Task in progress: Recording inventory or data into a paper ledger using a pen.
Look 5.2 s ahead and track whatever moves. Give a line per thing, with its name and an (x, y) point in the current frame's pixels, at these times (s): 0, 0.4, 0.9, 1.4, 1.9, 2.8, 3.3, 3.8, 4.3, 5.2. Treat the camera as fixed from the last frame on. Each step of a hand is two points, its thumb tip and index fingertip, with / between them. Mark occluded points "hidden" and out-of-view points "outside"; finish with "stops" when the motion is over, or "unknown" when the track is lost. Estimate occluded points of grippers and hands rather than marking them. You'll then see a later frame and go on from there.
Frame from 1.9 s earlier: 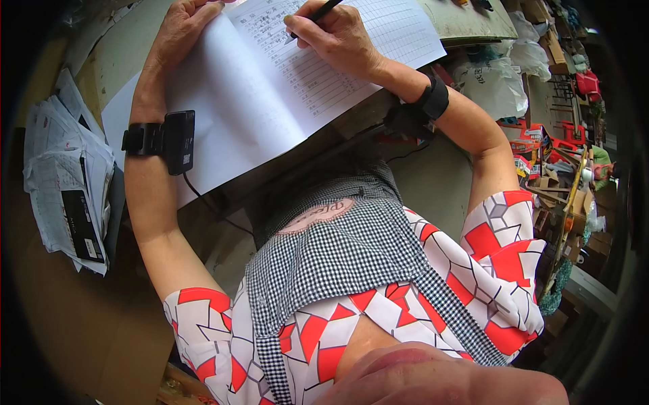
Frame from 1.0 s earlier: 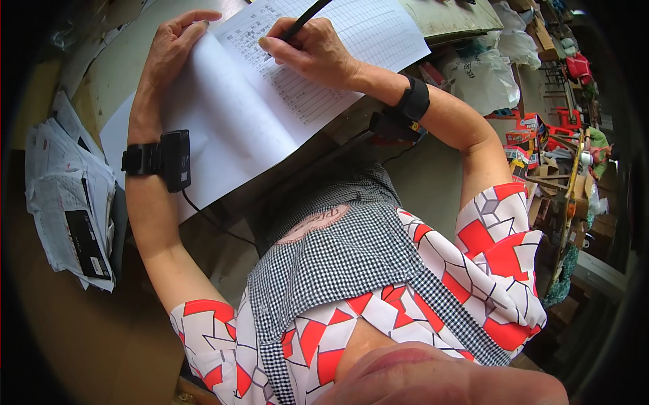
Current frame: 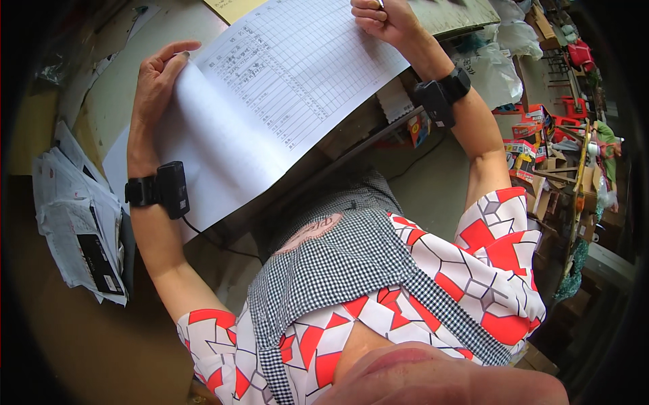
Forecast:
black pen: (380, 3) (377, 5) (379, 3) outside (317, 25) (294, 45) stops
left hand: (184, 57)/(200, 46) (185, 56)/(200, 45) (189, 53)/(204, 42) (195, 53)/(211, 42) (193, 53)/(208, 43) (193, 48)/(209, 39) stops
right hand: outside outside/(376, 5) outside/(378, 3) outside (289, 34)/(283, 59) (255, 68)/(259, 69) stops

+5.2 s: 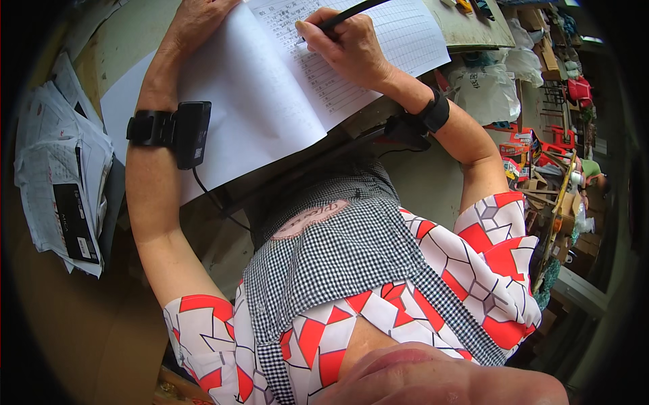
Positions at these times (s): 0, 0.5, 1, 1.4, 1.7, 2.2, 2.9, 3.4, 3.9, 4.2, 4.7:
black pen: (339, 18) (340, 19) (345, 12) (349, 15) (349, 16) (345, 17) (352, 17) (349, 16) (346, 16) (345, 15) (353, 13)
right hand: (299, 29)/(301, 32) (299, 29)/(305, 32) (308, 18)/(309, 27) (314, 15)/(318, 28) (306, 23)/(306, 27) (302, 27)/(305, 30) (309, 23)/(312, 28) (313, 22)/(318, 28) (312, 22)/(316, 29) (304, 24)/(310, 31) (314, 20)/(313, 25)

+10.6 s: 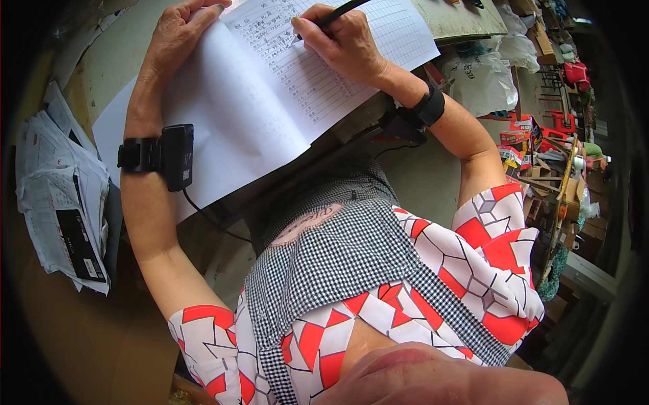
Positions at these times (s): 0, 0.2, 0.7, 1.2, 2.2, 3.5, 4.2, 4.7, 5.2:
right hand: (294, 26)/(296, 30) (297, 24)/(299, 29) (298, 23)/(301, 29) (297, 24)/(300, 29) (308, 17)/(310, 26) (307, 17)/(311, 27) (308, 16)/(312, 26) (303, 18)/(304, 27) (301, 20)/(302, 26)

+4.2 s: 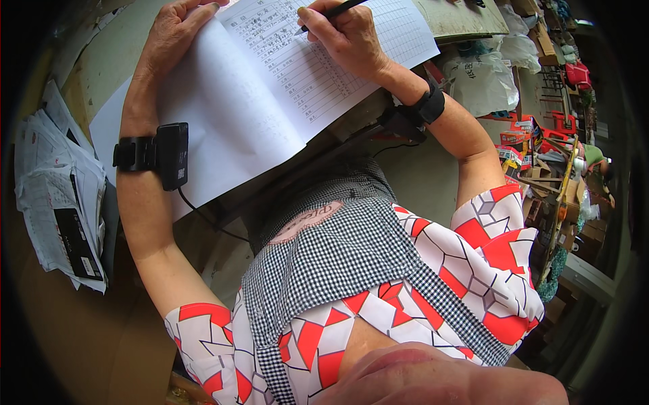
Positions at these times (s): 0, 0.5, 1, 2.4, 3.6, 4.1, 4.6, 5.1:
black pen: (334, 12) (333, 13) (335, 12) (332, 14) (335, 14) (335, 12) (331, 16) (321, 21)
right hand: (306, 13)/(310, 23) (301, 15)/(302, 24) (299, 17)/(299, 23) (304, 16)/(308, 25) (311, 15)/(317, 24) (314, 9)/(315, 20) (309, 16)/(308, 29) (283, 33)/(285, 39)

